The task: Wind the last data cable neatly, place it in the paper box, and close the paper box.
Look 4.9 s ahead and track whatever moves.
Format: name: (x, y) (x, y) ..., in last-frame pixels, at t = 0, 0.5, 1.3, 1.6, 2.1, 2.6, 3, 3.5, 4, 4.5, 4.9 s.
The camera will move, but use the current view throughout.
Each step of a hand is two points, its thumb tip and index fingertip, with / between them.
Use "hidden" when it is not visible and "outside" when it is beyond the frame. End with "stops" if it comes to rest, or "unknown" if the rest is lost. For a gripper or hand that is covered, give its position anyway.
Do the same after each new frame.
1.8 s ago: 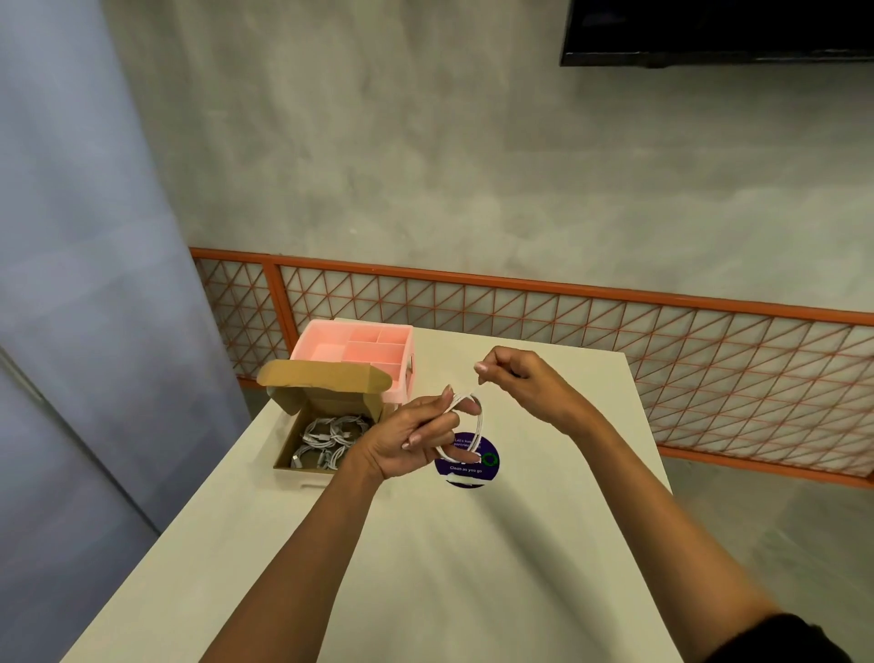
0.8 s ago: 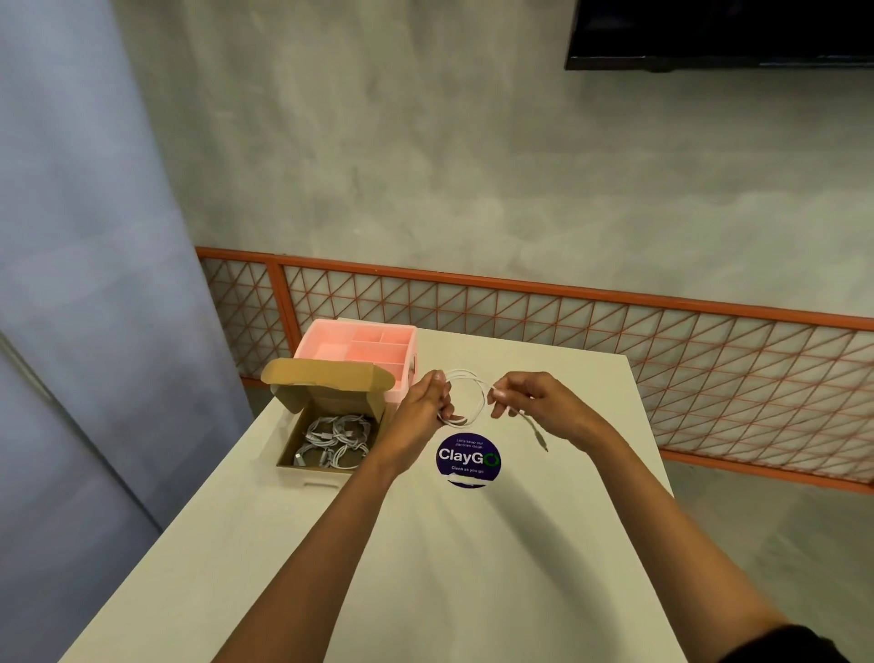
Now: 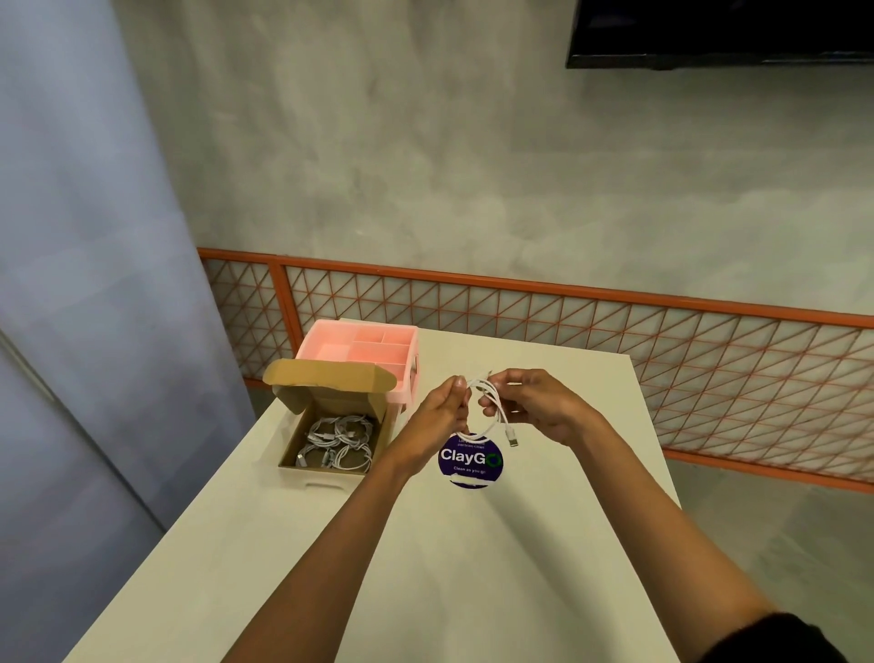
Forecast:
white data cable: (481, 407) (476, 403) (464, 417) (467, 413) (476, 420) (477, 411) (474, 404) (465, 401) (459, 407) (463, 404) (472, 409)
left hand: (464, 378)/(471, 403) (464, 372)/(470, 400) (456, 376)/(463, 403) (457, 376)/(464, 394) (468, 384)/(471, 408) (473, 380)/(473, 403) (464, 372)/(469, 392) (453, 366)/(455, 385) (454, 372)/(453, 395) (452, 369)/(456, 396) (461, 388)/(469, 411)
right hand: (490, 381)/(480, 388) (477, 396)/(493, 384) (484, 385)/(457, 386) (486, 377)/(465, 387) (502, 364)/(495, 366) (496, 369)/(487, 371) (484, 375)/(467, 385) (471, 391)/(481, 390) (487, 392)/(454, 373) (496, 377)/(472, 387) (503, 379)/(482, 390)

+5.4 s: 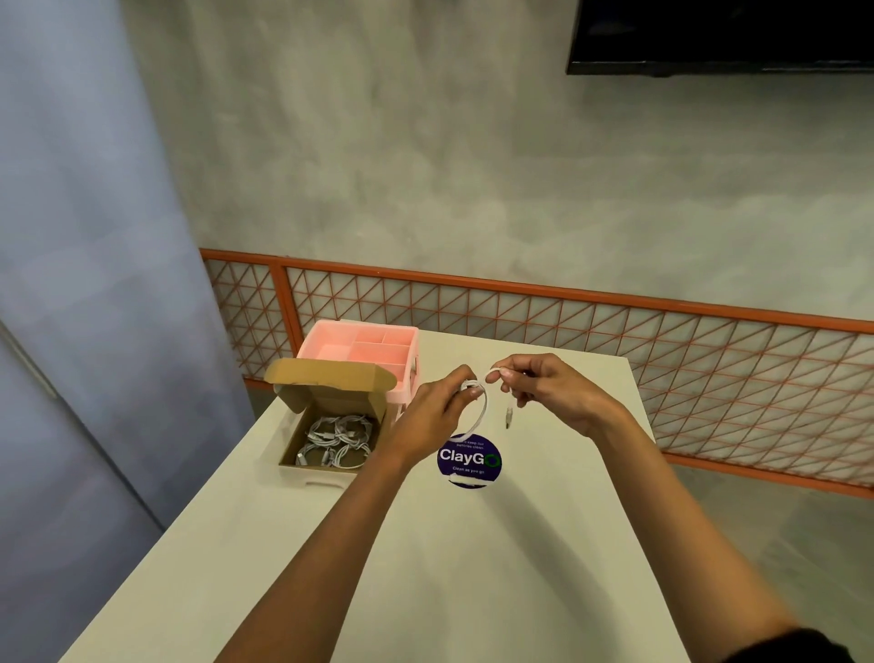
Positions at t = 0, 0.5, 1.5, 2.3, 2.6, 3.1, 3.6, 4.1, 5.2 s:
left hand: (480, 387)/(475, 393) (481, 376)/(473, 392) (466, 375)/(466, 382) (470, 380)/(469, 380) (480, 390)/(478, 389) (481, 378)/(482, 380) (470, 380)/(468, 381) (471, 386)/(461, 391) (478, 382)/(470, 384)
right hand: (499, 370)/(484, 381) (494, 372)/(485, 367) (483, 379)/(475, 383) (495, 378)/(491, 374) (503, 388)/(501, 385) (491, 388)/(491, 383) (470, 407)/(471, 401) (474, 390)/(478, 401) (480, 403)/(484, 399)

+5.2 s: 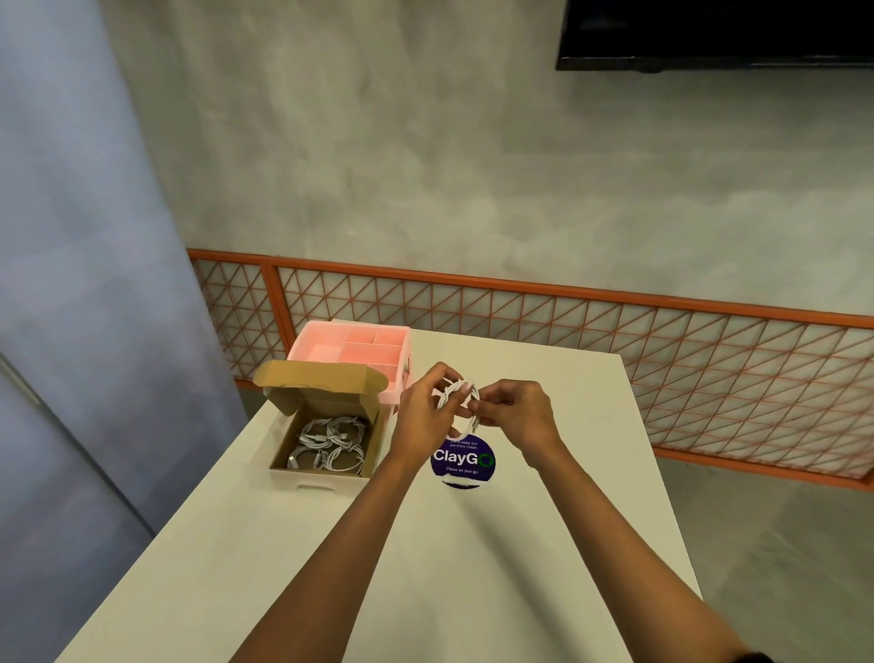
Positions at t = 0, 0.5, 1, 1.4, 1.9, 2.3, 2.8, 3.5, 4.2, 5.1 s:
white data cable: (457, 407) (449, 408) (452, 408) (452, 408) (457, 403) (462, 399) (459, 407) (417, 452) (323, 437) (316, 439)
left hand: (468, 383)/(460, 385) (457, 382)/(459, 382) (458, 384)/(462, 382) (461, 390)/(463, 383) (451, 392)/(456, 404) (454, 380)/(459, 393) (453, 387)/(459, 396) (410, 445)/(409, 448) (312, 440)/(306, 435) (289, 431)/(286, 431)
right hand: (471, 403)/(475, 400) (469, 405)/(470, 400) (480, 413)/(479, 405) (463, 408)/(473, 397) (471, 405)/(471, 396) (474, 408)/(475, 403) (465, 419)/(469, 405) (428, 459)/(436, 452) (338, 447)/(340, 441) (363, 446)/(361, 438)

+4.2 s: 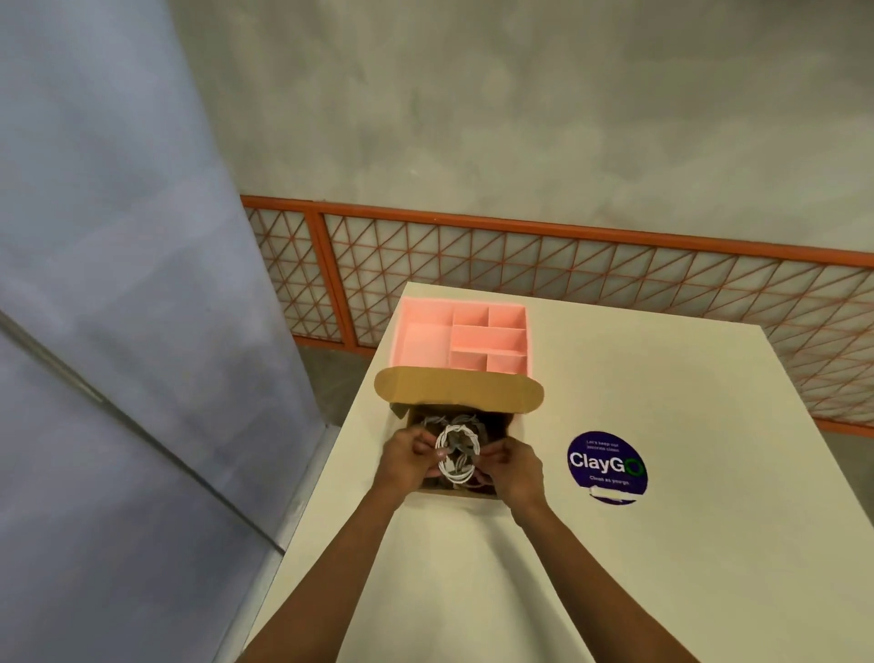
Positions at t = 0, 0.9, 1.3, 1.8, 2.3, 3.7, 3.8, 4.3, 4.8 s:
left hand: (443, 455)/(437, 450) (411, 441)/(408, 442) (401, 401)/(366, 374) (387, 397)/(389, 360) (394, 412)/(392, 388) (425, 462)/(395, 480) (423, 470)/(392, 488) (422, 483)/(394, 466) (422, 477)/(401, 454)
right hand: (476, 464)/(480, 458) (500, 459)/(496, 449) (493, 411)/(543, 372) (514, 408)/(512, 350) (518, 428)/(516, 390) (488, 477)/(497, 460) (490, 483)/(498, 462) (489, 493)/(493, 464) (499, 476)/(495, 465)

